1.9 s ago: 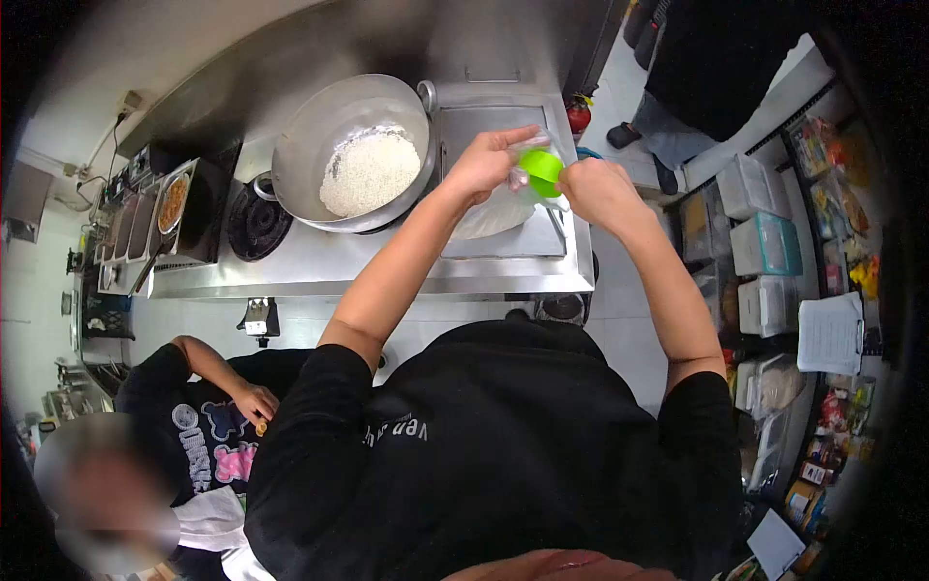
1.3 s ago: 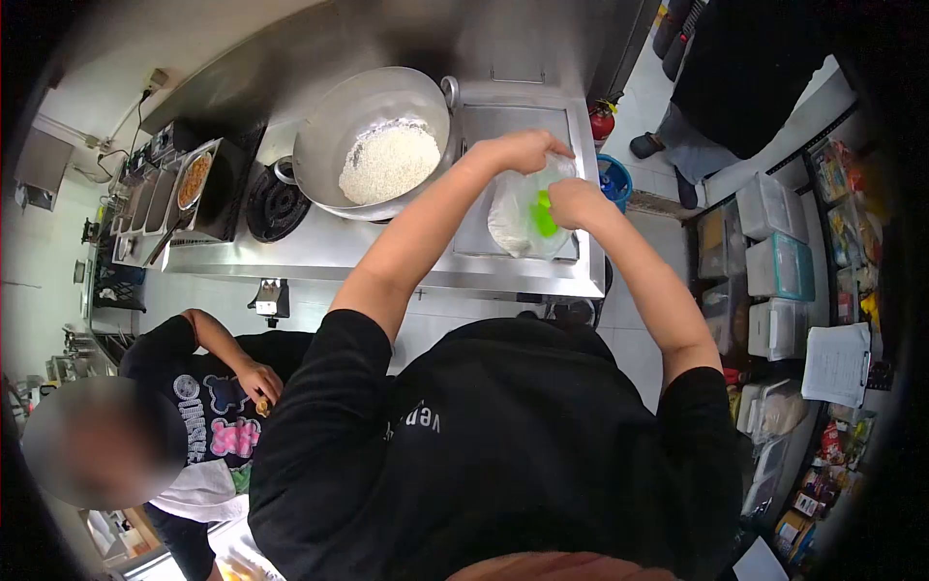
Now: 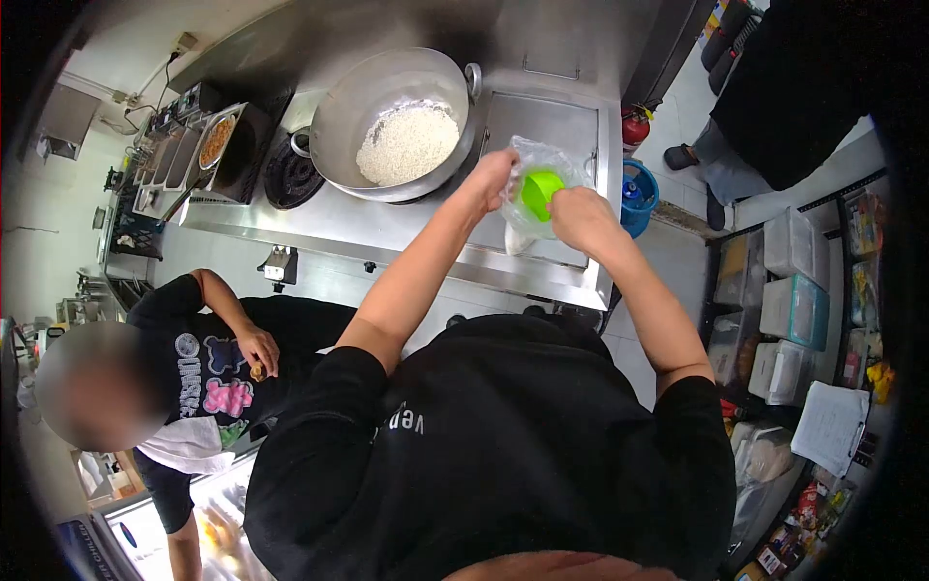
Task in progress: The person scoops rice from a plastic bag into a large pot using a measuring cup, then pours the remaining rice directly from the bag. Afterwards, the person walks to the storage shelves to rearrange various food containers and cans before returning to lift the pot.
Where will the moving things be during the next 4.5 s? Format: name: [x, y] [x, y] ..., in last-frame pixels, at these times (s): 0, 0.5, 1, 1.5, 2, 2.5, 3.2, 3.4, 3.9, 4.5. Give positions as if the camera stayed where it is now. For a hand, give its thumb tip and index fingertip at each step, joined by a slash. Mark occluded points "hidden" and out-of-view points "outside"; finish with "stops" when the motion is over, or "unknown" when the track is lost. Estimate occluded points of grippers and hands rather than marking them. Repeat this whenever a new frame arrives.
green plastic measuring cup: [541, 193] [525, 202] [535, 192] [534, 192] [520, 209] [542, 209] [533, 218] [536, 217] [541, 217] [566, 212]
clear plastic rice bag: [534, 196] [525, 211] [541, 220] [537, 223] [537, 226] [556, 213] [553, 224] [552, 218] [556, 217] [569, 218]
left hand: [517, 154]/[526, 164] [529, 170]/[523, 176] [542, 207]/[529, 176] [501, 251]/[485, 225] [506, 237]/[485, 216] [517, 217]/[516, 198] [541, 220]/[539, 193] [532, 211]/[531, 186] [539, 203]/[536, 179] [571, 208]/[567, 174]
right hand: [558, 215]/[565, 217] [537, 218]/[540, 222] [548, 221]/[549, 212] [560, 228]/[555, 218] [541, 248]/[537, 236] [556, 234]/[551, 233] [555, 236]/[545, 240] [552, 243]/[549, 241] [557, 242]/[552, 239] [579, 233]/[572, 235]

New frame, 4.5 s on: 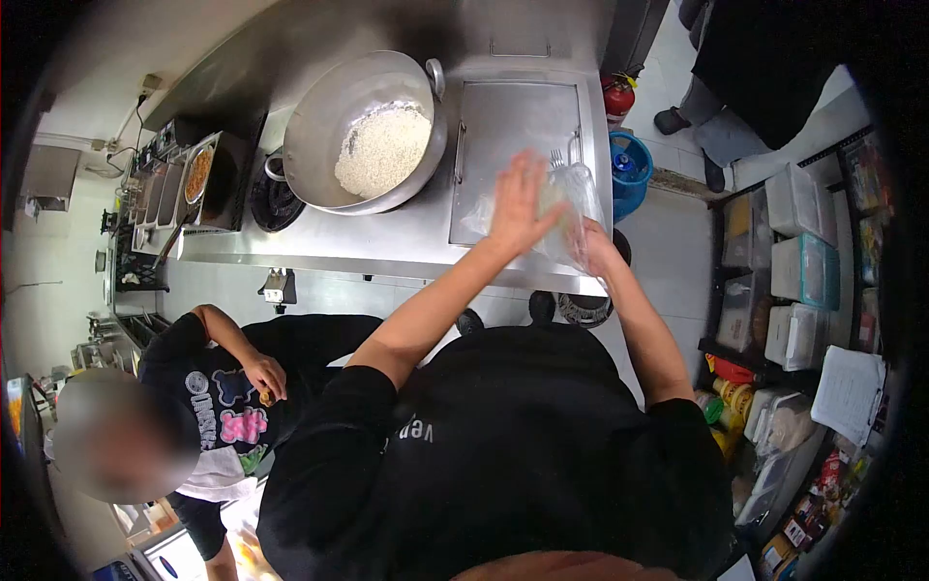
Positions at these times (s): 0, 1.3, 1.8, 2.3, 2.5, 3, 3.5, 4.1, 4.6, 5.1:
green plastic measuring cup: [552, 200] [490, 165] [371, 115] [524, 165] [517, 196] [487, 153] [521, 152] [503, 147] [521, 152] [528, 173]
clear plastic rice bag: [552, 211] [509, 214] [489, 223] [510, 206] [515, 205] [481, 179] [519, 181] [514, 181] [526, 195] [537, 196]
left hand: [553, 200]/[543, 164] [483, 192]/[473, 171] [491, 218]/[484, 184] [484, 199]/[478, 156] [500, 201]/[505, 156] [559, 204]/[571, 198] [526, 217]/[522, 192] [534, 192]/[544, 178] [514, 196]/[507, 176] [536, 147]/[524, 143]
right hand: [568, 221]/[561, 224] [537, 178]/[523, 194] [399, 141]/[398, 127] [548, 177]/[567, 186] [537, 223]/[541, 223] [530, 193]/[522, 181] [542, 189]/[534, 185] [527, 200]/[529, 186] [539, 203]/[531, 190] [543, 198]/[548, 208]

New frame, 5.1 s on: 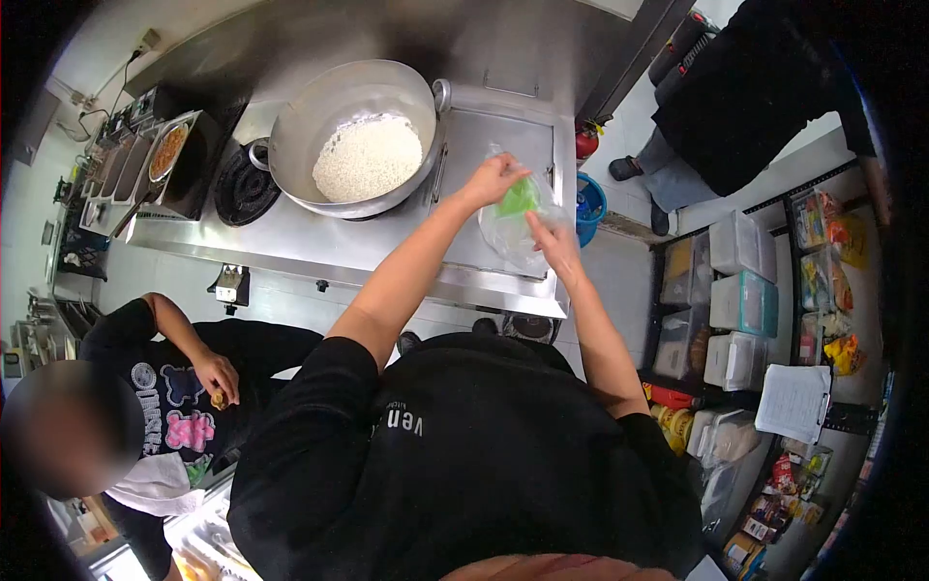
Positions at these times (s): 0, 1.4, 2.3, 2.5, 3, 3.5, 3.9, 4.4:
green plastic measuring cup: [518, 196] [535, 157] [525, 199] [525, 221] [536, 229] [528, 230] [518, 226] [504, 211]
clear plastic rice bag: [523, 218] [546, 195] [513, 200] [516, 208] [515, 218] stops
crumpled clear plastic bag: hidden [486, 198] [469, 228] stops
left hand: [529, 174]/[515, 170] [532, 214]/[509, 194] [493, 197]/[484, 182] [494, 189]/[486, 176] [505, 211]/[494, 204] [502, 206]/[494, 189] [520, 210]/[516, 191] [535, 233]/[522, 213]
right hand: [531, 219]/[530, 230] [550, 179]/[539, 190] [535, 225]/[543, 232] [539, 242]/[540, 245] [523, 254]/[524, 259] [522, 255]/[521, 260] [519, 250]/[516, 254] [521, 245]/[514, 247]

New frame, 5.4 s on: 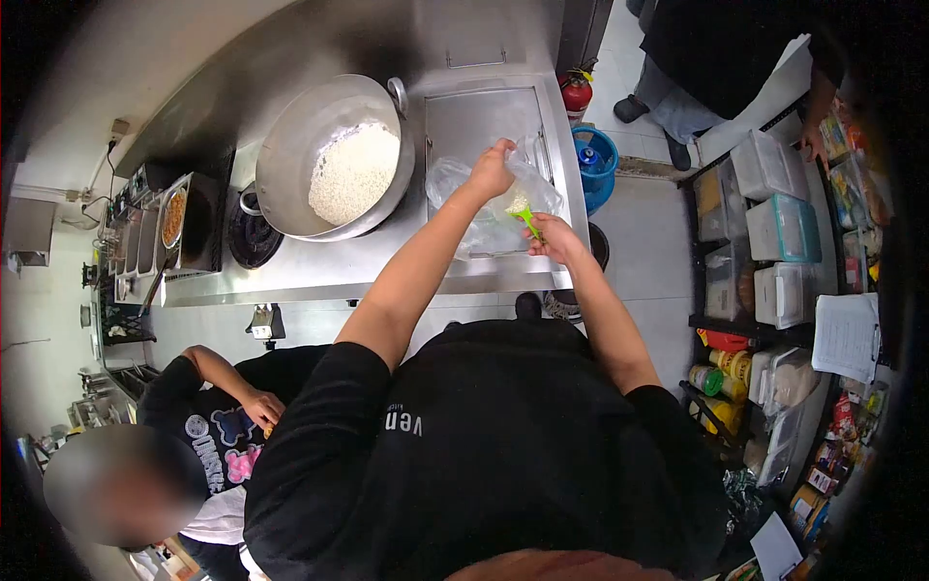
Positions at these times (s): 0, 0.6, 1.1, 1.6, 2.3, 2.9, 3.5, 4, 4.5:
green plastic measuring cup: [517, 205] [520, 203] [526, 200] [526, 194] [532, 171] [378, 115] [330, 135] [335, 132] [335, 114]
clear plastic rice bag: [520, 189] [519, 188] [514, 188] [505, 181] [510, 163] [326, 118] [266, 140] [285, 133] [288, 142]
left hand: [508, 174]/[510, 146] [509, 163]/[499, 154] [473, 157]/[466, 149] [449, 163]/[442, 156] [475, 145]/[476, 146] [272, 126]/[281, 123] [244, 116]/[243, 118] [266, 127]/[267, 122] [256, 127]/[255, 121]
right hand: [532, 221]/[520, 220] [535, 221]/[530, 219] [539, 217]/[534, 216] [547, 210]/[543, 212] [560, 183]/[554, 188] [422, 105]/[424, 114] [366, 151]/[360, 136] [382, 154]/[366, 131] [393, 145]/[376, 123]

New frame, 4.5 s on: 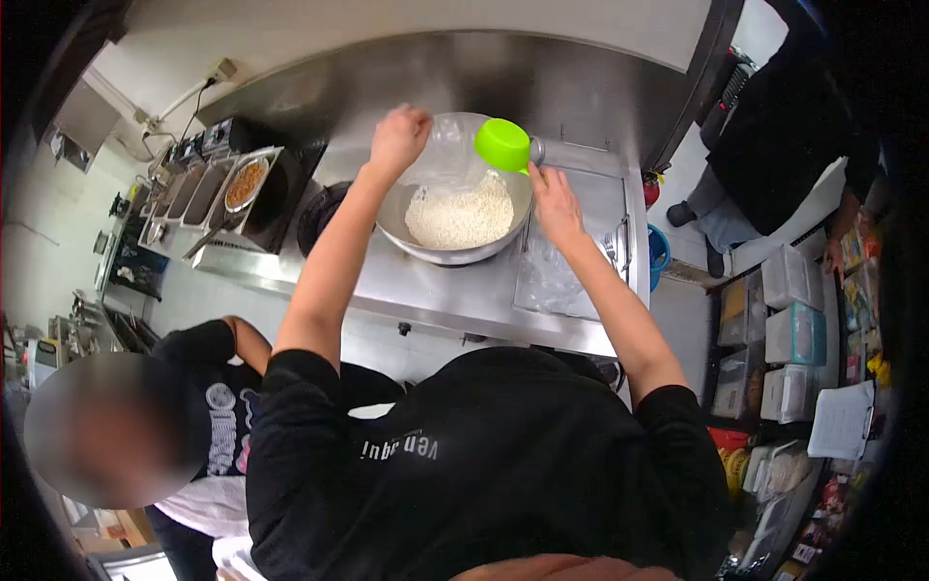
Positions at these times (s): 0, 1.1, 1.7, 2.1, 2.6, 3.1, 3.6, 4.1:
green plastic measuring cup: [504, 147] [581, 151] [587, 205] stops
clear plastic rice bag: [450, 153] [443, 176] [454, 190] [452, 234] [453, 229] [423, 225] [412, 199] [418, 206]
crumpled clear plastic bag: [552, 273] [552, 273] [552, 273] [557, 264] [491, 173] [470, 177] [443, 154] [443, 162]
left hand: [427, 124]/[424, 119] [406, 134]/[400, 140] [376, 167]/[382, 163] [367, 184]/[372, 182] [389, 170]/[384, 169] [461, 154]/[449, 136] [424, 128]/[412, 121] [419, 128]/[395, 121]
right hand: [544, 193]/[536, 169] [600, 191]/[595, 180] [590, 224]/[598, 221] [562, 276]/[560, 261] [505, 156]/[501, 159] [476, 147]/[469, 153] [550, 240]/[550, 239] [547, 246]/[547, 247]

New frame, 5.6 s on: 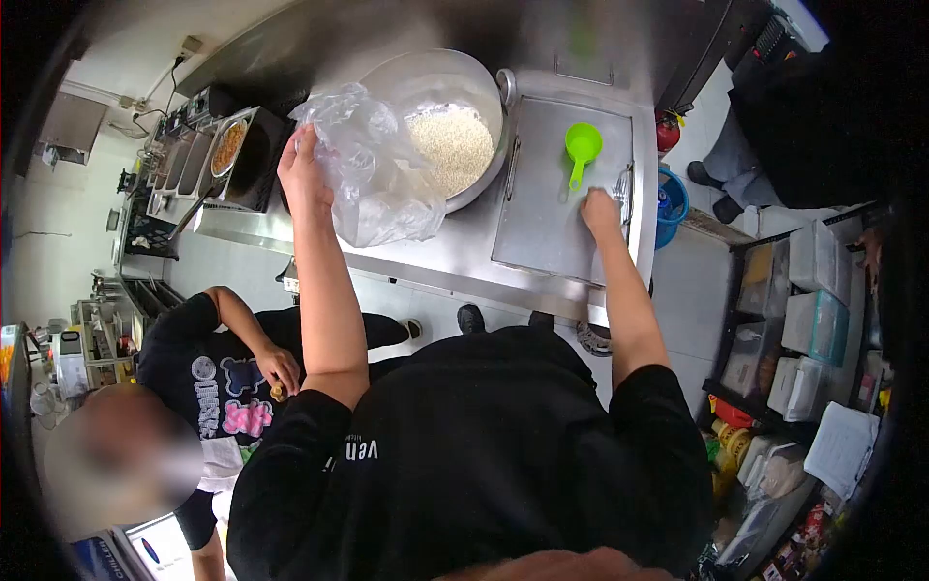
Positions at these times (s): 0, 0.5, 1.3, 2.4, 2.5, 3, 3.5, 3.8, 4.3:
clear plastic rice bag: [385, 186] [386, 180] [363, 187] [370, 167] [367, 171] [353, 175] [331, 189] [341, 194] [363, 172]
crumpled clear plastic bag: [353, 134] [372, 126] [337, 135] [353, 108] [351, 110] [335, 122] [313, 131] [327, 132] [357, 112]
left hand: [310, 128]/[314, 125] [323, 117]/[327, 115] [293, 131]/[299, 128] [309, 108]/[306, 101] [304, 114]/[302, 107] [290, 127]/[285, 116] [270, 137]/[267, 128] [278, 135]/[278, 127] [294, 115]/[298, 110]
right hand: [587, 196]/[591, 196] [504, 124]/[497, 113] [512, 211]/[514, 206] [504, 219]/[504, 217] [509, 218]/[509, 215] [419, 191]/[408, 178] [405, 242]/[408, 243] [410, 252]/[410, 249] [417, 142]/[418, 133]

